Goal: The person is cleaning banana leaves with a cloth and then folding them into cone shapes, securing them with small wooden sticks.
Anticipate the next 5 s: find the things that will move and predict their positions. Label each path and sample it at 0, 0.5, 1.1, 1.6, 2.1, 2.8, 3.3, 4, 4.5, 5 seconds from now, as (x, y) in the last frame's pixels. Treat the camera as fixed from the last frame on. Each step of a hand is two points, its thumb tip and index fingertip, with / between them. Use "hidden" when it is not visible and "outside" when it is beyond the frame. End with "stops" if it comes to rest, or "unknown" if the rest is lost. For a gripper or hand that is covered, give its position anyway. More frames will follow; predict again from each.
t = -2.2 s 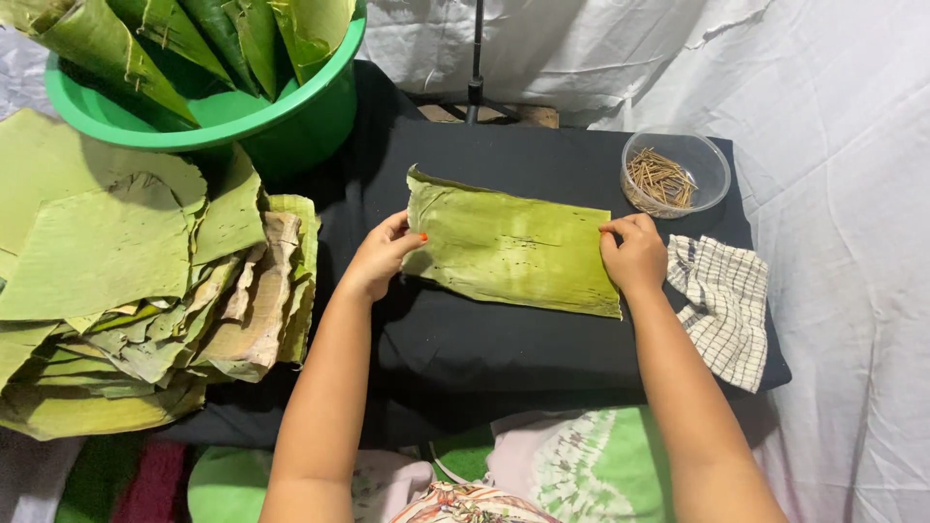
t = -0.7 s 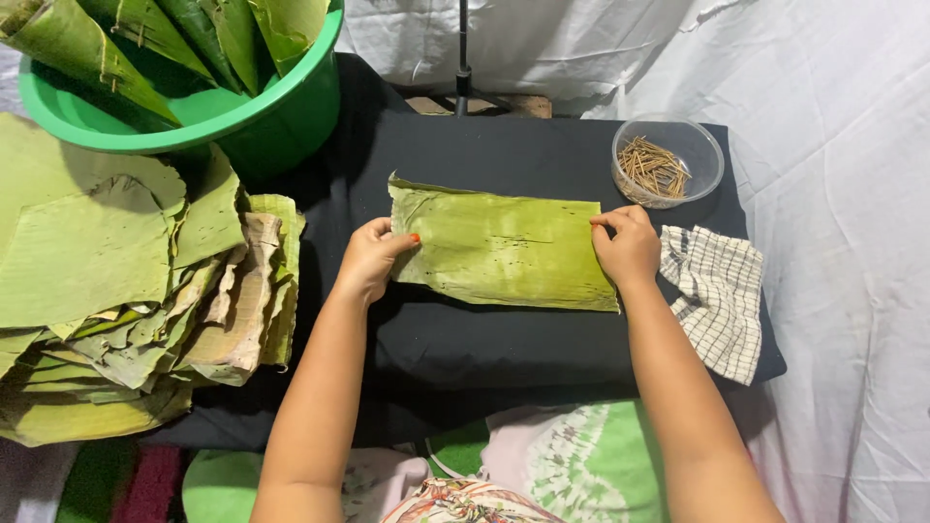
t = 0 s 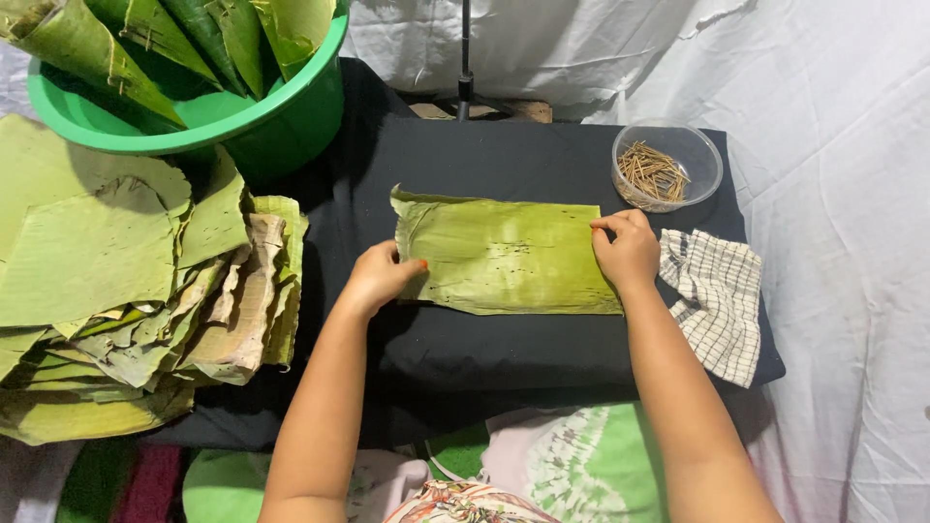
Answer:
left hand: (423, 261)/(416, 247) (430, 244)/(405, 248) (435, 270)/(434, 226) (419, 241)/(429, 226) (476, 276)/(452, 246) (426, 243)/(435, 223) (447, 251)/(434, 228) (447, 265)/(476, 210) (458, 265)/(483, 212) (476, 339)/(501, 314)
right hand: (598, 229)/(596, 225) (597, 229)/(594, 225) (597, 229)/(596, 225) (599, 230)/(596, 226) (598, 229)/(597, 225) (586, 239)/(577, 233) (573, 246)/(571, 242) (569, 197)/(547, 212) (523, 220)/(523, 222) (530, 220)/(526, 216)

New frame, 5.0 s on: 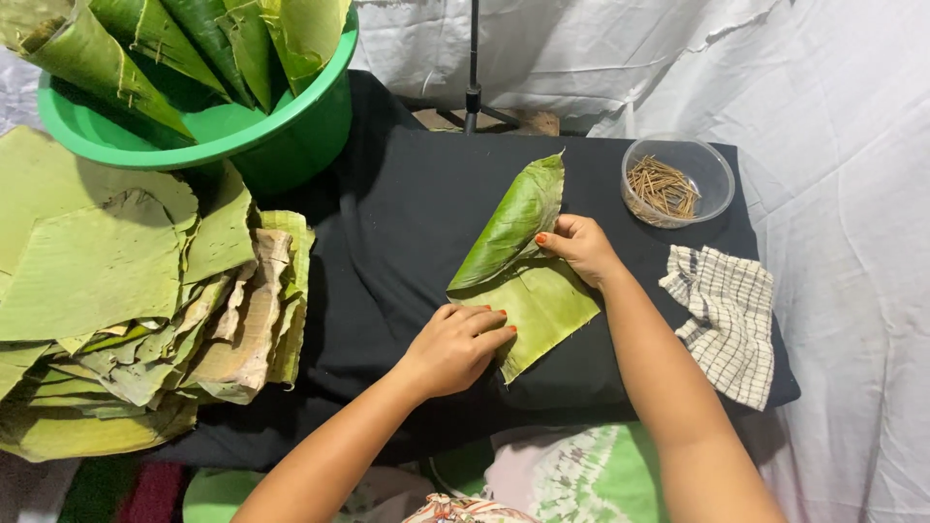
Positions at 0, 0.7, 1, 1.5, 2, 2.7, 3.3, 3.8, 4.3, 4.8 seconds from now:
green banana leaf piece: (523, 267) (521, 261) (516, 245) (501, 234) (539, 228) (538, 263) (536, 226) (551, 222) (540, 240) (532, 245)
left hand: (484, 358)/(509, 333) (486, 340)/(504, 322) (456, 270)/(466, 261) (435, 226)/(426, 216) (524, 276)/(501, 204) (510, 299)/(529, 286) (507, 268)/(547, 259) (532, 244)/(535, 238) (536, 250)/(526, 240) (530, 243)/(537, 247)
right hand: (540, 236)/(535, 232) (540, 244)/(532, 241) (562, 229)/(538, 232) (545, 242)/(540, 238) (563, 239)/(558, 233) (574, 276)/(557, 262) (541, 264)/(584, 181) (552, 250)/(586, 173) (548, 262)/(563, 200) (542, 270)/(541, 231)

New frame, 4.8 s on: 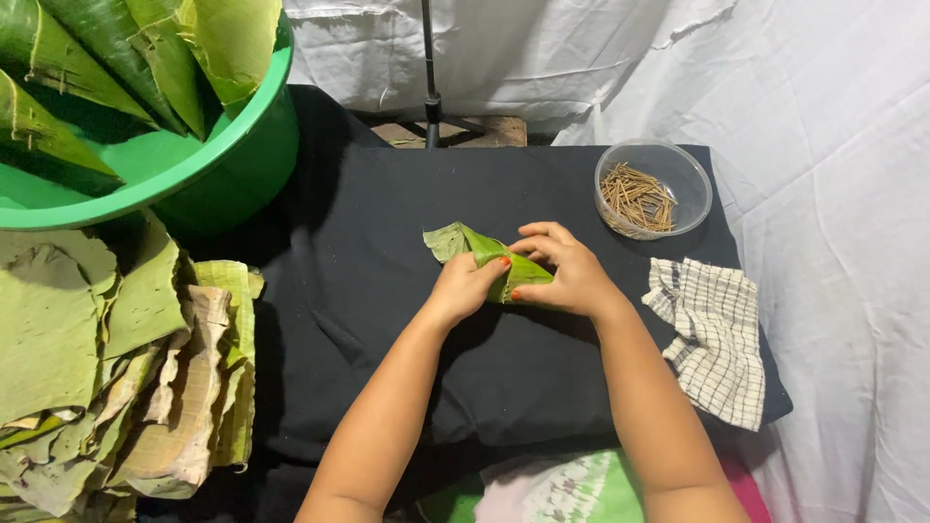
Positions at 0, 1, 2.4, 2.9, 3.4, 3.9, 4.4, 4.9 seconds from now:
green banana leaf piece: (506, 267) (506, 265) (577, 243) (575, 241) (558, 219) stops
small wooden stick: hidden hidden hidden (677, 202) (579, 239) (576, 239) stops
left hand: (504, 265)/(511, 267) (512, 273)/(517, 267) (591, 252)/(583, 249) (589, 249)/(582, 243) (566, 228)/(565, 228) (566, 229)/(559, 232) (569, 229)/(561, 238) (556, 226)/(557, 220)
right hand: (518, 295)/(515, 253) (561, 234)/(566, 212) (666, 207)/(667, 203) (689, 196)/(690, 198) (596, 254)/(585, 239) (592, 254)/(583, 237) (585, 246)/(581, 235) (584, 244)/(584, 238)

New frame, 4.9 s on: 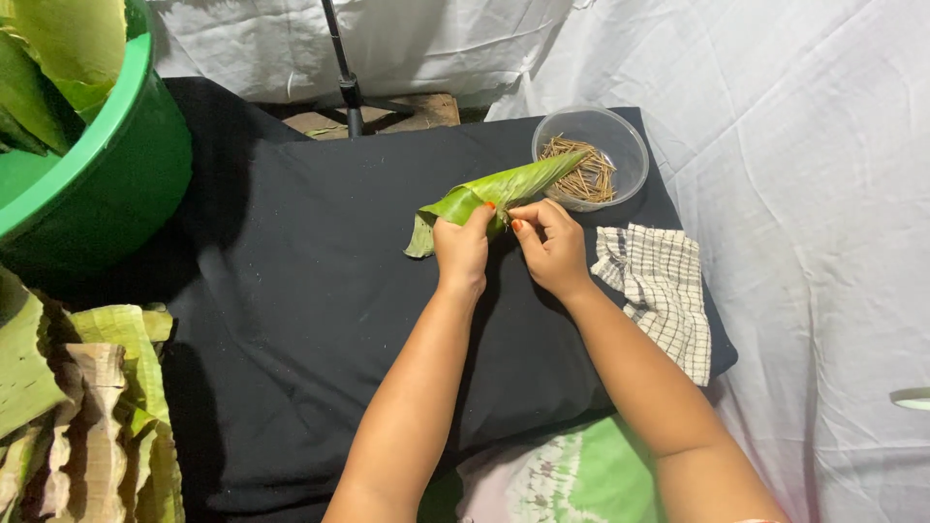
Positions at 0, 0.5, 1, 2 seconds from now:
green banana leaf piece: (491, 193) (501, 199) (492, 192) (485, 122)
small wooden stick: (503, 216) (510, 220) (514, 225) (487, 173)
left hand: (488, 205)/(488, 198) (497, 210)/(497, 198) (498, 208)/(495, 194) (468, 198)/(464, 180)
right hand: (517, 221)/(516, 215) (518, 219)/(523, 218) (528, 220)/(539, 213) (560, 202)/(569, 196)

